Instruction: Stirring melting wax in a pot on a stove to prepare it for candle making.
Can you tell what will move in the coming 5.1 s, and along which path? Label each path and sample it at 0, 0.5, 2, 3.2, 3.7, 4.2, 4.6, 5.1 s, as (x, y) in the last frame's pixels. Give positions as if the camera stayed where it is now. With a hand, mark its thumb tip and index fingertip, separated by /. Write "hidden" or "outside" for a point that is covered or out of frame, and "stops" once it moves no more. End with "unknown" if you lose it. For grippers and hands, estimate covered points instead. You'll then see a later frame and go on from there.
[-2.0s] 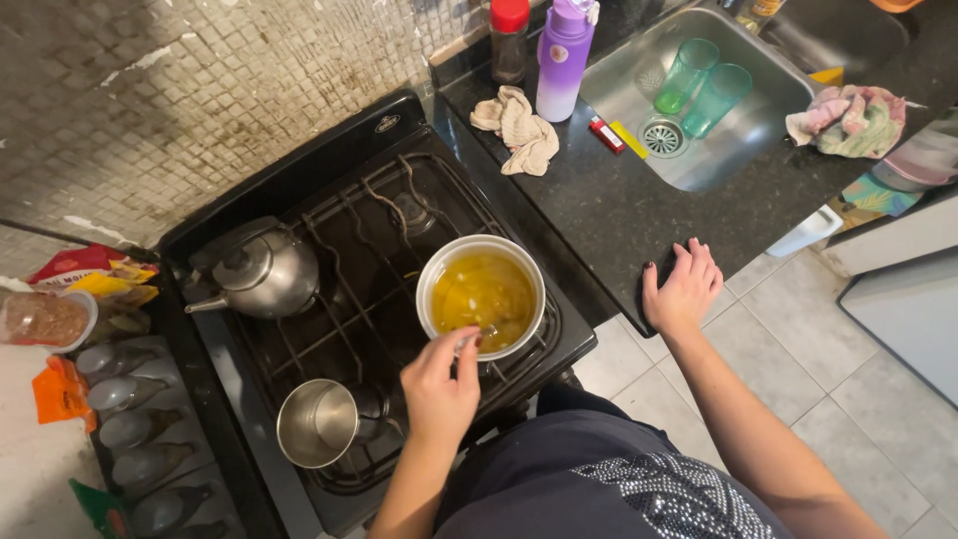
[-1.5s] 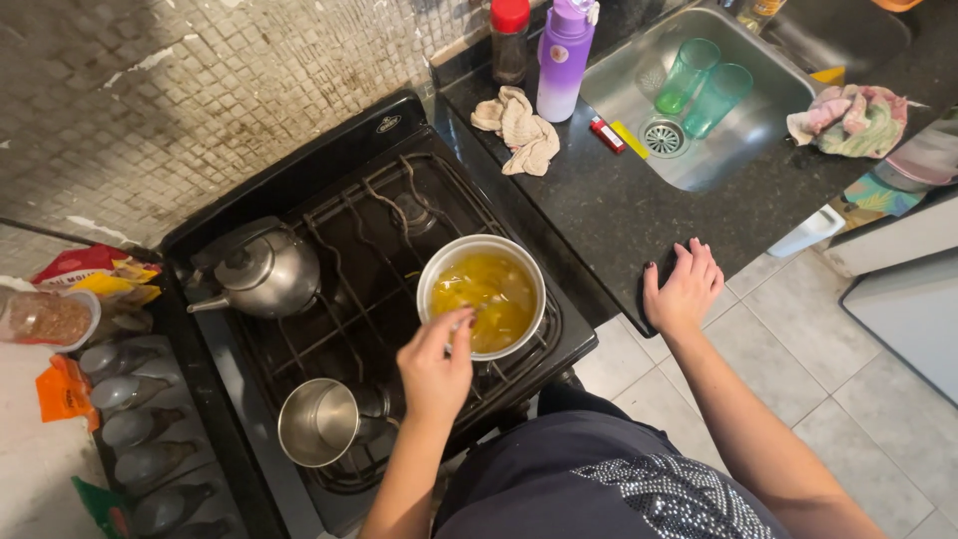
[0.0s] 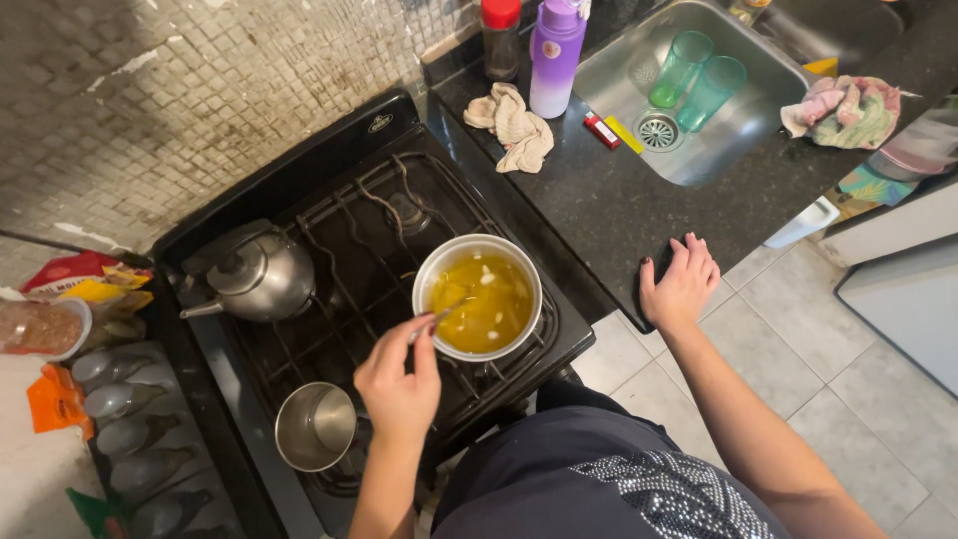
metal stirring utensil: (448, 311) (450, 325) (474, 331) (496, 286) (516, 328) (480, 327) (507, 291) (502, 340)
left hand: (426, 327)/(424, 316) (431, 332)/(431, 322) (477, 398)/(450, 388) (472, 400)/(451, 393) stops
right hand: (646, 262)/(674, 241) (646, 261)/(674, 240) (482, 328)/(479, 322) (500, 296)/(494, 287) (526, 338)/(520, 330) (486, 329)/(481, 319) (515, 301)/(513, 296) (513, 342)/(510, 334)

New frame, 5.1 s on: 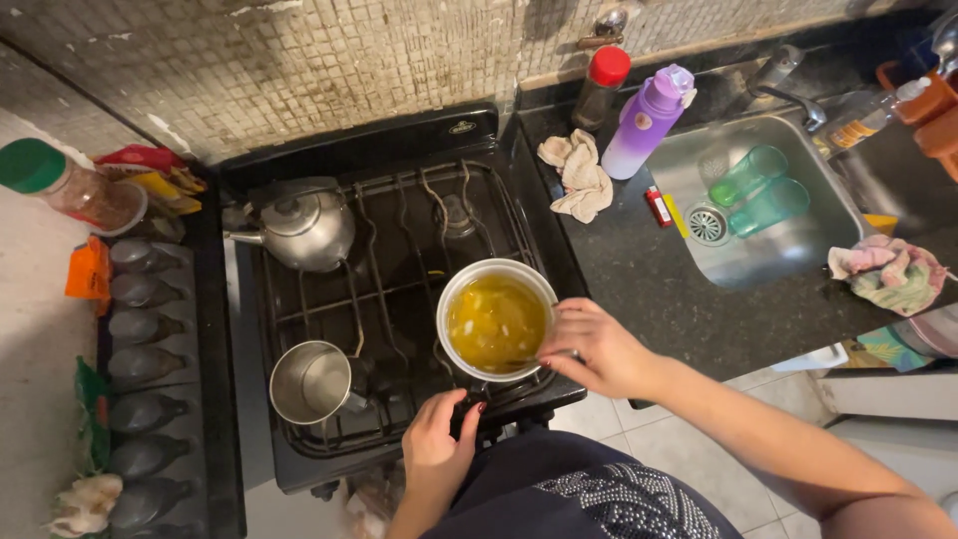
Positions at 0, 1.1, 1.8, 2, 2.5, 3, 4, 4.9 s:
metal stirring utensil: (536, 359) (539, 312) (546, 313) (543, 348) (548, 314) (542, 334) (543, 309) (540, 354)
right hand: (546, 365)/(545, 357) (542, 321)/(537, 313) (553, 326)/(548, 317) (551, 356)/(546, 346) (553, 325)/(550, 316) (550, 344)/(547, 337) (549, 316)/(545, 309) (545, 357)/(541, 350)

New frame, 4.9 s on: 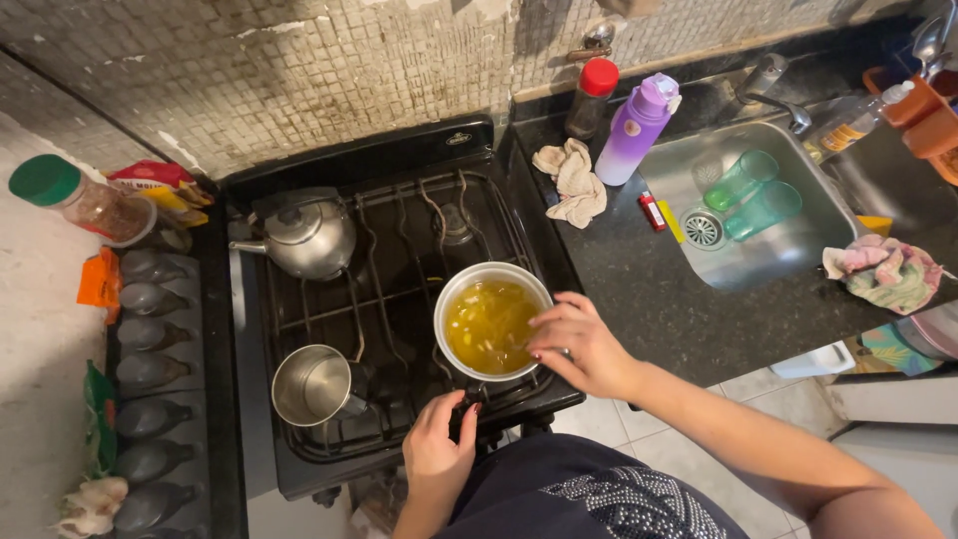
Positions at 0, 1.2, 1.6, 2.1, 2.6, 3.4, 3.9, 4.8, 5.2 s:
metal stirring utensil: (534, 350) (540, 339) (517, 333) (538, 313) (529, 344) (522, 322) (530, 353) (563, 305) (507, 308)
right hand: (540, 353)/(536, 347) (547, 353)/(543, 343) (532, 335)/(529, 328) (542, 326)/(541, 318) (540, 340)/(541, 335) (537, 328)/(532, 324) (544, 354)/(539, 350) (583, 310)/(572, 305) (513, 314)/(512, 309)

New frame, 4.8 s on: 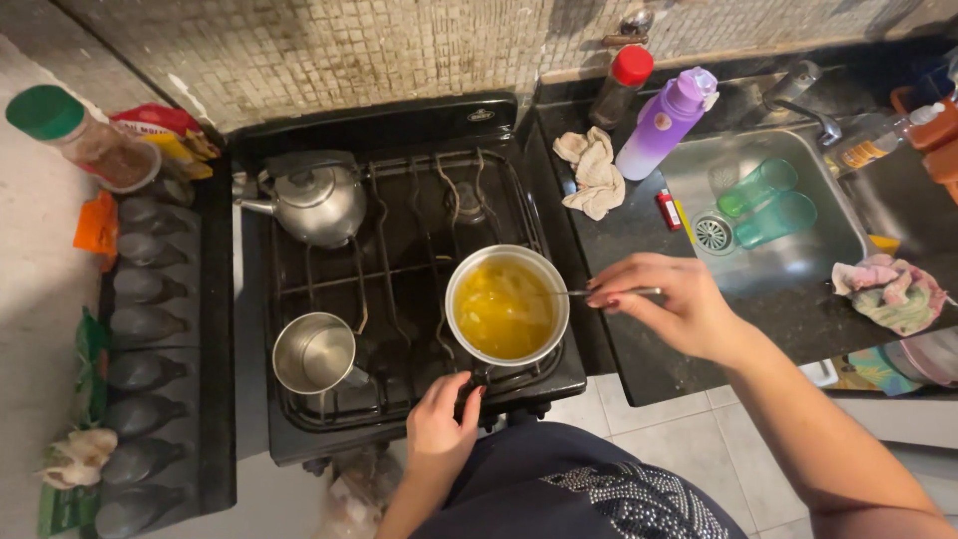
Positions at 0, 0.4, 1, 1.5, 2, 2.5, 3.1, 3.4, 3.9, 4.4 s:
metal stirring utensil: (591, 292) (528, 290) (540, 285) (520, 286) (538, 279) (541, 288) (530, 291) (530, 294) (519, 290) (555, 321)
right hand: (612, 300)/(601, 293) (534, 297)/(534, 292) (562, 290)/(563, 283) (530, 291)/(530, 282) (551, 281)/(551, 274) (549, 297)/(549, 288) (543, 296)/(545, 289) (544, 298)/(546, 291) (529, 292)/(529, 285) (560, 322)/(558, 315)

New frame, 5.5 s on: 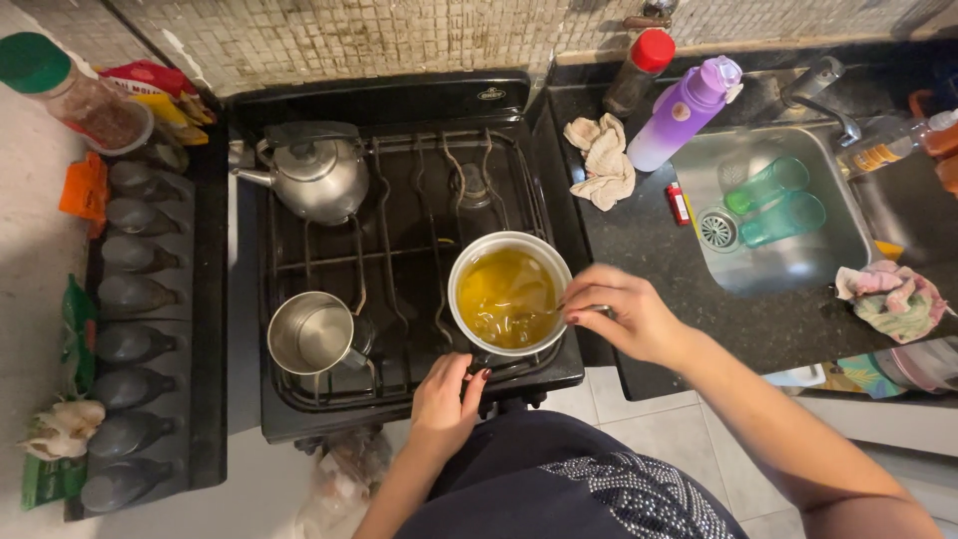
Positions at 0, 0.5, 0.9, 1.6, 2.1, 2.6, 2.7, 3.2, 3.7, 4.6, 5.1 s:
metal stirring utensil: (561, 310) (543, 263) (551, 254) (552, 262) (546, 255) (524, 269) (530, 261) (517, 245) (527, 250) (547, 263) (544, 261)
right hand: (574, 318)/(570, 310) (549, 254)/(553, 250) (554, 250)/(566, 244) (556, 258)/(562, 251) (552, 254)/(562, 249) (539, 271)/(541, 265) (546, 262)/(548, 255) (529, 244)/(531, 238) (538, 250)/(538, 244) (563, 262)/(566, 257) (562, 257)/(566, 254)

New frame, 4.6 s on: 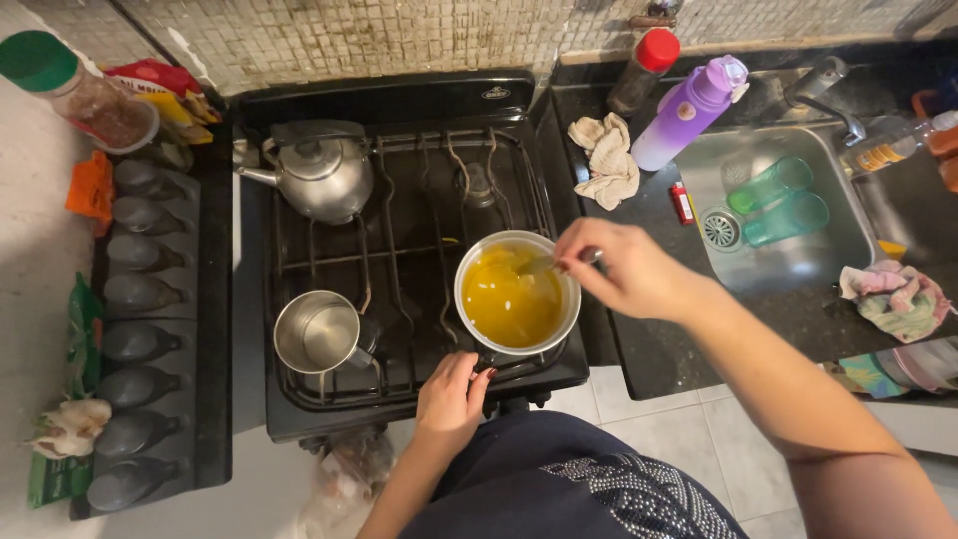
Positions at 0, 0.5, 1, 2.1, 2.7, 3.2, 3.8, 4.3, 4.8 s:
metal stirring utensil: (552, 262) (550, 260) (544, 258) (545, 262) (547, 262) (546, 265) (573, 254) (578, 259) (558, 265)
right hand: (569, 260)/(572, 256) (568, 256)/(572, 253) (557, 254)/(563, 251) (555, 260)/(558, 255) (561, 259)/(563, 255) (558, 264)/(562, 259) (587, 253)/(594, 247) (588, 258)/(598, 252) (569, 263)/(580, 257)

